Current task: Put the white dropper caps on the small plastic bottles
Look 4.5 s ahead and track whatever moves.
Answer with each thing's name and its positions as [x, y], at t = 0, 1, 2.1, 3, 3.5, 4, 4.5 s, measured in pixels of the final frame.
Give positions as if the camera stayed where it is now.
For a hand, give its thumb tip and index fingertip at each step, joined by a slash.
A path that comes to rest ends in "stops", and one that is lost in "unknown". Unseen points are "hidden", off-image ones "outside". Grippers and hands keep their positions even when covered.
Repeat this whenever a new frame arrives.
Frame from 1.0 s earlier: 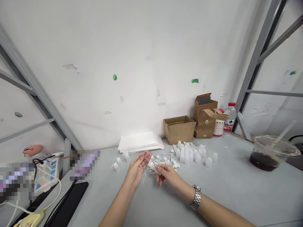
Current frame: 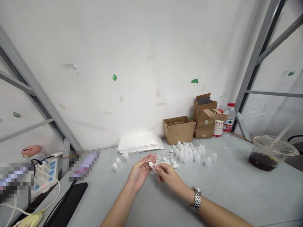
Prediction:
small translucent plastic bottle: [154, 168] [154, 168] [155, 166] [155, 164] [154, 166] [155, 166] [98, 191]
white dropper cap: [151, 164] [151, 164] [152, 162] [152, 160] [152, 163] [151, 162] [97, 188]
left hand: [147, 158]/[151, 154] [148, 158]/[150, 154] [146, 153]/[153, 156] [147, 154]/[153, 153] [148, 155]/[152, 157] [159, 166]/[156, 157] [106, 187]/[97, 180]
right hand: [154, 165]/[157, 175] [155, 165]/[157, 174] [156, 164]/[157, 173] [158, 162]/[157, 171] [157, 164]/[156, 173] [158, 164]/[153, 171] [153, 172]/[149, 177]

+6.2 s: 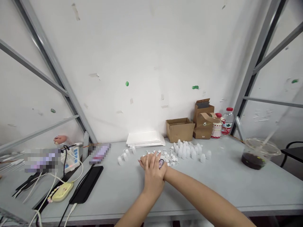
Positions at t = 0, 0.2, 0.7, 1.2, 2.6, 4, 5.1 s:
thin white cap tether: hidden hidden hidden [145, 150] [146, 152] [152, 151] [153, 152]
left hand: [161, 171]/[167, 162] [162, 174]/[169, 162] [139, 154]/[140, 149] [147, 149]/[146, 149] [147, 149]/[147, 151] [153, 153]/[155, 152] [154, 153]/[158, 153]

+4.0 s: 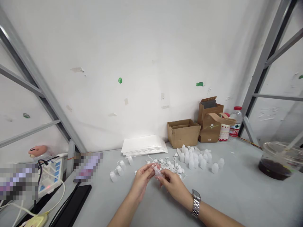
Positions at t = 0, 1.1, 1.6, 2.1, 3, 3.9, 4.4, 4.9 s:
right hand: [157, 177]/[157, 179] [158, 170]/[159, 176] [158, 172]/[159, 177] [157, 173]/[156, 178] [160, 171]/[158, 181] [159, 172]/[159, 179] [158, 175]/[159, 179] [161, 169]/[159, 178]

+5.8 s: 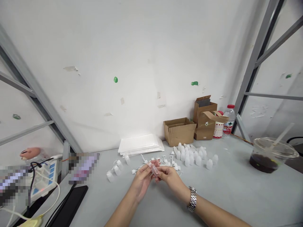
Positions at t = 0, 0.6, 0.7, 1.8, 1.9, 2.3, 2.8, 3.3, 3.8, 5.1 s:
small translucent plastic bottle: [155, 170] [154, 172] [154, 172] [161, 160] [162, 159] [159, 161] [159, 163] [158, 165] [159, 165] [155, 172]
thin white cap tether: [144, 160] [146, 161] [145, 161] [157, 152] [157, 152] [154, 155] [153, 155] [152, 157] [155, 154] [146, 178]
white dropper cap: hidden hidden hidden hidden hidden hidden hidden [142, 167] [139, 162] [149, 164]
left hand: [153, 165]/[156, 161] [152, 164]/[156, 161] [153, 165]/[156, 161] [146, 166]/[144, 163] [146, 172]/[147, 169] [146, 171]/[147, 170] [144, 168]/[145, 160] [142, 168]/[146, 165] [140, 162]/[143, 159] [151, 165]/[150, 165]
right hand: [154, 171]/[152, 175] [153, 172]/[151, 176] [153, 172]/[152, 177] [161, 161]/[159, 163] [162, 160]/[160, 162] [160, 163]/[158, 165] [159, 165]/[157, 165] [157, 167]/[159, 166] [157, 168]/[158, 168] [153, 177]/[156, 175]

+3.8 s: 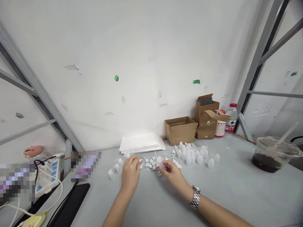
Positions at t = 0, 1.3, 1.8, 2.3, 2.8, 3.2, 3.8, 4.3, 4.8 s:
small translucent plastic bottle: [160, 164] [156, 171] [155, 171] [156, 169] [156, 169] [158, 168] [160, 166] [157, 170] [156, 170]
thin white cap tether: [156, 153] [147, 177] [149, 171] hidden hidden hidden hidden [146, 167] [145, 165]
white dropper cap: [141, 161] [150, 163] [152, 164] [152, 164] [152, 163] [152, 162] [154, 162] [150, 165] [150, 166]
left hand: [141, 161]/[144, 157] [152, 164]/[151, 163] [152, 163]/[152, 161] [152, 163]/[153, 161] [152, 163]/[153, 163] [153, 164]/[155, 162] [153, 165]/[153, 169] [141, 158]/[140, 153] [144, 161]/[145, 157]
right hand: [158, 167]/[159, 167] [154, 175]/[157, 173] [155, 173]/[156, 178] [158, 167]/[158, 175] [158, 166]/[158, 177] [156, 169]/[157, 171] [160, 169]/[161, 172] [157, 172]/[159, 174] [156, 175]/[158, 175]

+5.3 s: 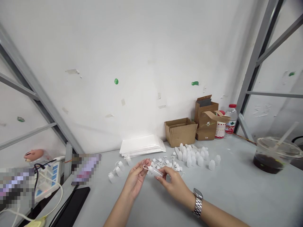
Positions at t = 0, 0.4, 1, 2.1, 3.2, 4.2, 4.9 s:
small translucent plastic bottle: [157, 172] [157, 173] [157, 173] [106, 187] stops
white dropper cap: [151, 168] [151, 169] [151, 169] [106, 182] stops
small translucent plastic bottle: hidden hidden hidden hidden [181, 149] [159, 179] [159, 172]
thin white cap tether: hidden hidden hidden hidden hidden [144, 160] [153, 162]
left hand: [144, 164]/[145, 160] [146, 162]/[146, 161] [148, 162]/[151, 161] [109, 184]/[104, 179] [149, 171]/[147, 172] [149, 162]/[147, 160] [154, 166]/[157, 165]
right hand: [157, 176]/[159, 178] [157, 177]/[159, 177] [159, 176]/[159, 177] [157, 178]/[152, 172] [180, 151]/[180, 154] [158, 184]/[154, 178] [160, 178]/[159, 179]

